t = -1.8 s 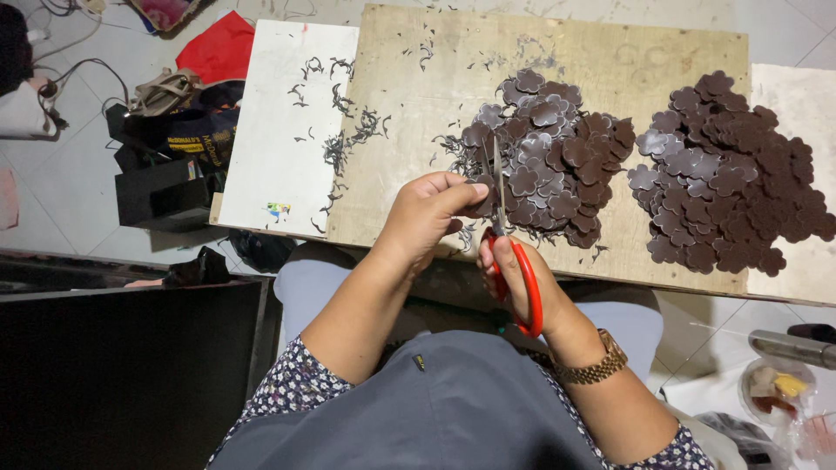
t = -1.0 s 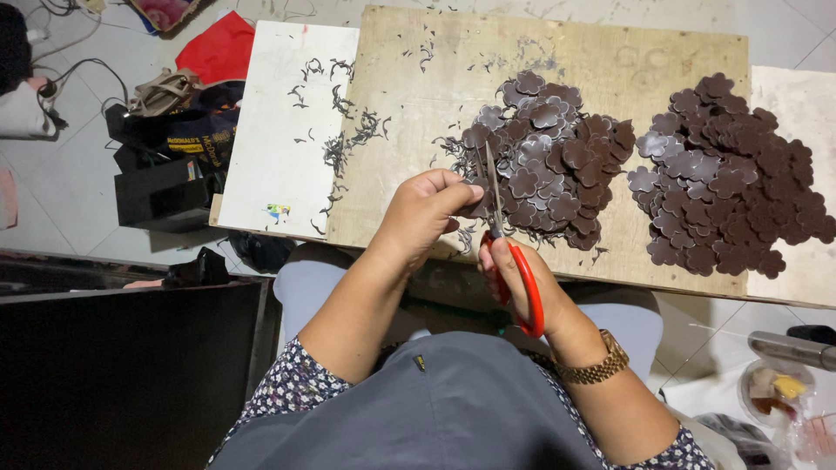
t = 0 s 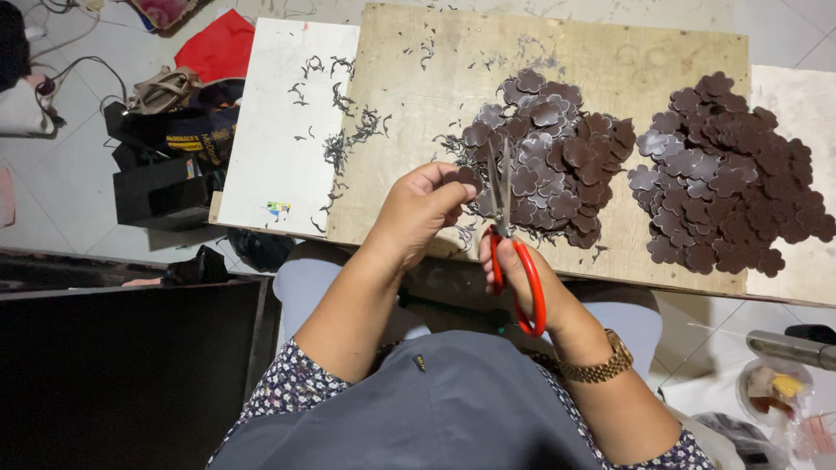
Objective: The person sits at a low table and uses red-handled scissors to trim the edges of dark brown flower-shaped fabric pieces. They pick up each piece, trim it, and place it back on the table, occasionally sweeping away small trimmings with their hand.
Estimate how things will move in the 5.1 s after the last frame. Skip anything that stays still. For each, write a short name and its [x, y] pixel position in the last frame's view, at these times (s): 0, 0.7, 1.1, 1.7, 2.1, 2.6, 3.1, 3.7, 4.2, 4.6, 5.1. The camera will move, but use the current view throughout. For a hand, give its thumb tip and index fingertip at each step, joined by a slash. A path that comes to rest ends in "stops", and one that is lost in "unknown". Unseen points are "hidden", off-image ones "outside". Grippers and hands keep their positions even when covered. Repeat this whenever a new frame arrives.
red-handled scissors: [503, 230] [496, 236] [497, 234] [498, 233] [498, 234] [496, 235] [497, 236] [506, 215] [527, 181] [520, 201] [522, 200]
brown flower-shaped fabric piece: [464, 183] [469, 185] [471, 185] [470, 180] [467, 177] [466, 175] [468, 181] [479, 155] [506, 110] [499, 138] [500, 137]
left hand: [469, 188]/[473, 184] [474, 191]/[471, 177] [477, 192]/[472, 177] [476, 188]/[471, 174] [470, 186]/[462, 167] [467, 184]/[457, 165] [472, 193]/[456, 168] [481, 161]/[467, 139] [509, 118]/[491, 93] [498, 148]/[483, 123] [501, 149]/[483, 124]
right hand: [504, 240]/[483, 265] [494, 251]/[475, 270] [499, 247]/[476, 270] [503, 244]/[488, 272] [502, 246]/[490, 273] [499, 246]/[488, 275] [497, 253]/[484, 272] [505, 222]/[493, 247] [524, 192]/[504, 220] [518, 214]/[498, 231] [518, 211]/[497, 229]

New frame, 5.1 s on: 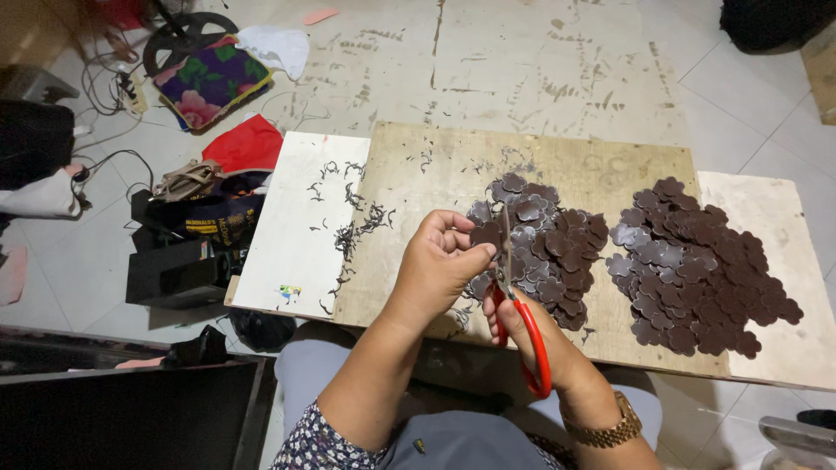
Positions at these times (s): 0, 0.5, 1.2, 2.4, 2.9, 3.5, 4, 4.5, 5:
red-handled scissors: [508, 291] [507, 295] [510, 299] [511, 300] [512, 290] [509, 289] [506, 288] [538, 282] [548, 282]
brown flower-shaped fabric piece: [486, 238] [486, 244] [490, 250] [491, 250] [495, 251] [491, 253] [486, 258] [342, 223] [315, 236]
left hand: [488, 248]/[472, 226] [488, 252]/[480, 238] [491, 258]/[482, 244] [487, 256]/[485, 254] [495, 257]/[485, 262] [490, 256]/[479, 262] [479, 251]/[475, 253] [350, 213]/[341, 205] [326, 228]/[294, 219]
right hand: [505, 302]/[488, 317] [508, 312]/[485, 320] [520, 321]/[486, 323] [517, 315]/[492, 330] [516, 301]/[489, 318] [510, 296]/[493, 322] [512, 296]/[495, 326] [540, 290]/[519, 312] [549, 288]/[527, 310]

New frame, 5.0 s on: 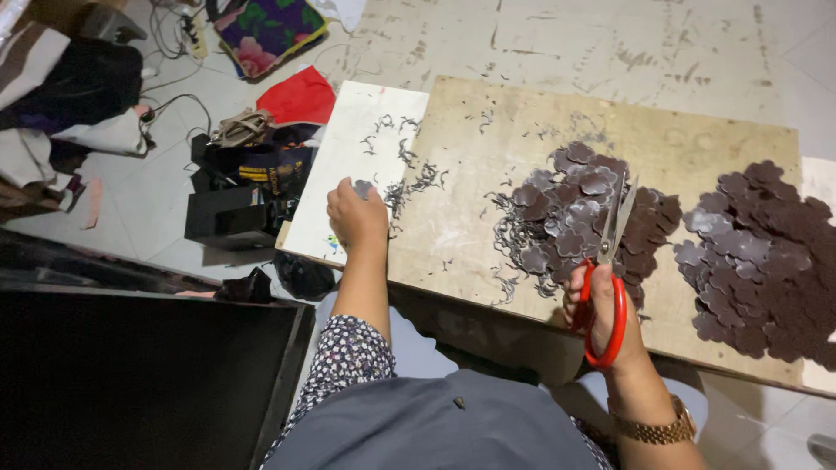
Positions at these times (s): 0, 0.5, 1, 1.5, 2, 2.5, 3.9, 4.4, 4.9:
red-handled scissors: [606, 261] [615, 264] [665, 325] [648, 326] [606, 280] [602, 296] [581, 285] [584, 290] [598, 306]
bunch of dark fabric trimmings: [410, 172] [419, 161] [431, 129] [436, 125] [475, 112] [480, 117] stops
left hand: [374, 181]/[343, 170] [461, 181]/[400, 159] [459, 115]/[397, 90] [469, 100]/[396, 88] [520, 148]/[471, 108] [506, 124]/[459, 98] [419, 242]/[375, 206] [497, 227]/[469, 184] [466, 113]/[388, 93]
right hand: [607, 267]/[578, 288] [619, 272]/[587, 289] [668, 333]/[630, 347] [649, 334]/[617, 350] [604, 289]/[581, 308] [601, 305]/[576, 324] [581, 292]/[557, 311] [582, 296]/[558, 315] [579, 315]/[574, 322]

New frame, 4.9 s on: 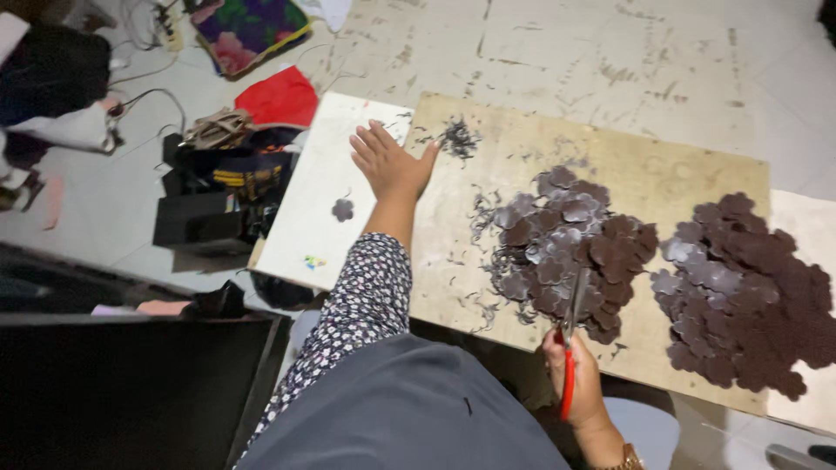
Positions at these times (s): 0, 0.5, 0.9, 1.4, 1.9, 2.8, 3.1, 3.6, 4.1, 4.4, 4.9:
red-handled scissors: [570, 333] [564, 336] [563, 340] [581, 338] [596, 341] [639, 250] [629, 232] [651, 239] [708, 275] [551, 284] [491, 255]
bunch of dark fabric trimmings: [458, 137] [466, 136] [488, 144] [532, 156] stops
pile of brown fabric flowers: [572, 252] [572, 252] [572, 252] [572, 252] [595, 254] stops
pile of brown fabric flowers: [745, 294] [745, 294] [745, 294] [745, 294] [745, 294] [745, 294] [745, 294] [745, 294] [784, 301] [800, 307] [800, 307]
left hand: [443, 134]/[363, 108] [494, 130]/[451, 92] [514, 137]/[466, 103] [525, 186]/[478, 146] [591, 204]/[549, 166] [551, 336]/[514, 243] [552, 337]/[516, 242] [554, 339]/[516, 243] [553, 338]/[515, 245] [554, 314]/[552, 294] [498, 262]/[509, 244]
right hand: [551, 342]/[546, 347] [547, 344]/[544, 350] [547, 347]/[546, 356] [565, 348]/[556, 354] [585, 350]/[568, 352] [605, 247]/[657, 243] [597, 224]/[636, 241] [617, 227]/[656, 238] [682, 261]/[688, 264] [547, 311]/[567, 283] [651, 328]/[750, 314]

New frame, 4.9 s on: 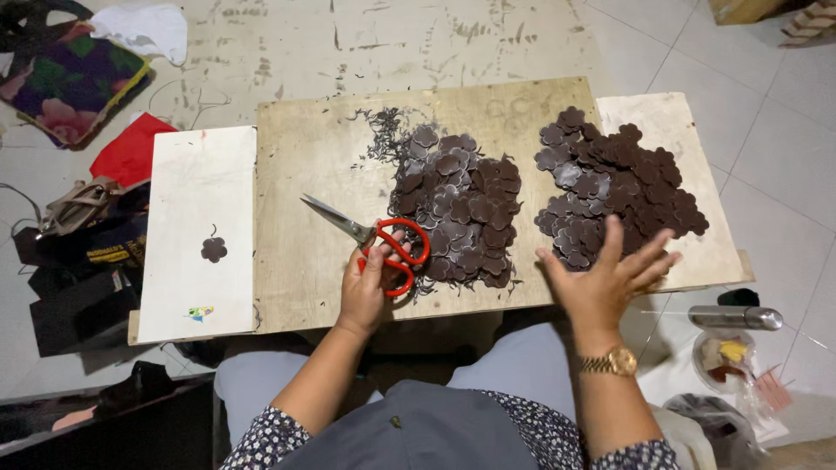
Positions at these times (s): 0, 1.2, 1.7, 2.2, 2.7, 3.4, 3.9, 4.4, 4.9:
red-handled scissors: [370, 239] [378, 228] [424, 202] [564, 213] [525, 227] [470, 239] [483, 227] [445, 283] [442, 279]
brown flower-shaped fabric piece: hidden hidden hidden [432, 240] [422, 218] [423, 225] [427, 232] [402, 212] [410, 217]
pile of brown fabric flowers: [617, 189] [635, 183] [614, 194] stops
left hand: [376, 243]/[385, 222] [377, 229]/[396, 215] [432, 214]/[448, 212] [443, 245]/[433, 224] [439, 215]/[433, 206] [418, 223]/[432, 197] [419, 234]/[427, 223] [400, 220]/[395, 214] [413, 227]/[404, 222]
right hand: [533, 254]/[601, 213] [538, 132]/[554, 102] [437, 255]/[442, 223] [545, 226]/[538, 228] [502, 237]/[502, 232] [440, 254]/[453, 244] [443, 244]/[461, 235] [426, 296]/[423, 292] [428, 286]/[421, 291]

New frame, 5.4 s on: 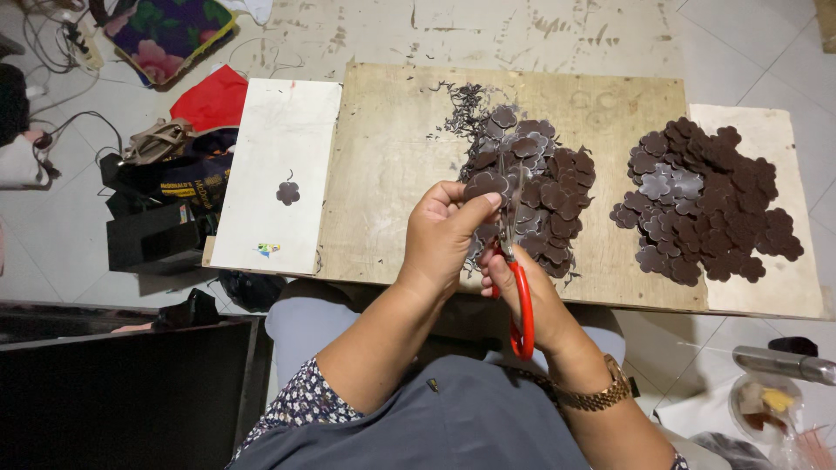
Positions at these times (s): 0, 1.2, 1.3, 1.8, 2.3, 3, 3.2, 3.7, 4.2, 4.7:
brown flower-shaped fabric piece: [487, 189] [484, 191] [483, 191] [481, 192] [476, 196] [473, 190] [470, 191] [466, 194] stops
left hand: [491, 197]/[478, 194] [491, 196]/[479, 199] [489, 200]/[479, 202] [484, 200]/[474, 197] [480, 199]/[469, 196] [477, 199]/[462, 186] [472, 200]/[457, 181] [468, 206]/[451, 182] stops
right hand: [496, 258]/[481, 263] [502, 251]/[485, 278] [501, 253]/[485, 279] [501, 255]/[490, 283] [497, 257]/[491, 286] stops

